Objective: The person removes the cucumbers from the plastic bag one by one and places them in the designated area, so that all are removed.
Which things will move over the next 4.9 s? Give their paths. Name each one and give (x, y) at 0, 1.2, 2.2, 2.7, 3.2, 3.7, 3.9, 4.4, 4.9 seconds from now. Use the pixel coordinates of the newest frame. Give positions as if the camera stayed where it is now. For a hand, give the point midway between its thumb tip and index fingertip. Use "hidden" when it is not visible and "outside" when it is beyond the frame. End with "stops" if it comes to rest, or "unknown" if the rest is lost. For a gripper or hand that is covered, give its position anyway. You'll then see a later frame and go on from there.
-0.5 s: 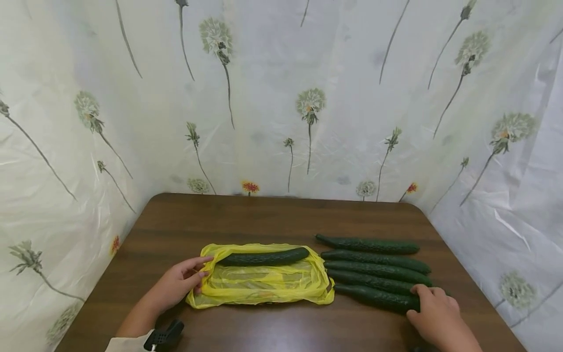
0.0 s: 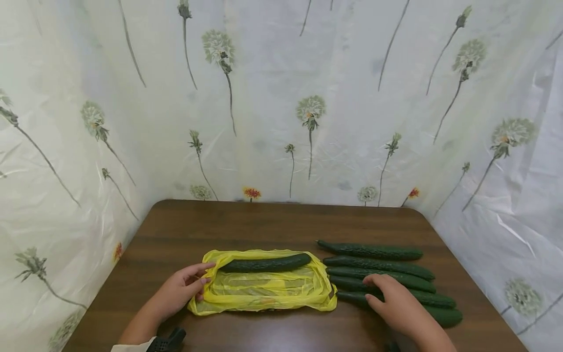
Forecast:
right hand: (370, 287) (303, 266) (276, 261) (274, 264) (272, 262) (272, 260) (272, 261) (273, 267) (277, 267)

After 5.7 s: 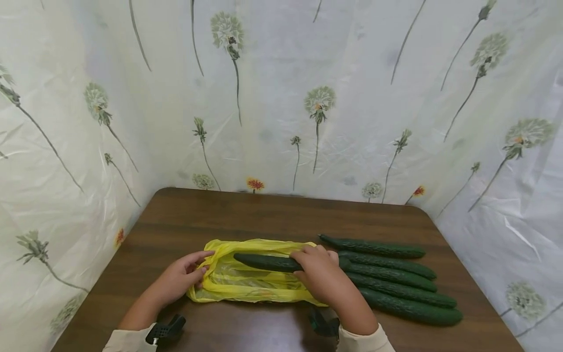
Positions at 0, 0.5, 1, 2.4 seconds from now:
dark green cucumber: (290, 265) (302, 272) (319, 282) (376, 314)
right hand: (301, 264) (316, 271) (332, 281) (388, 315)

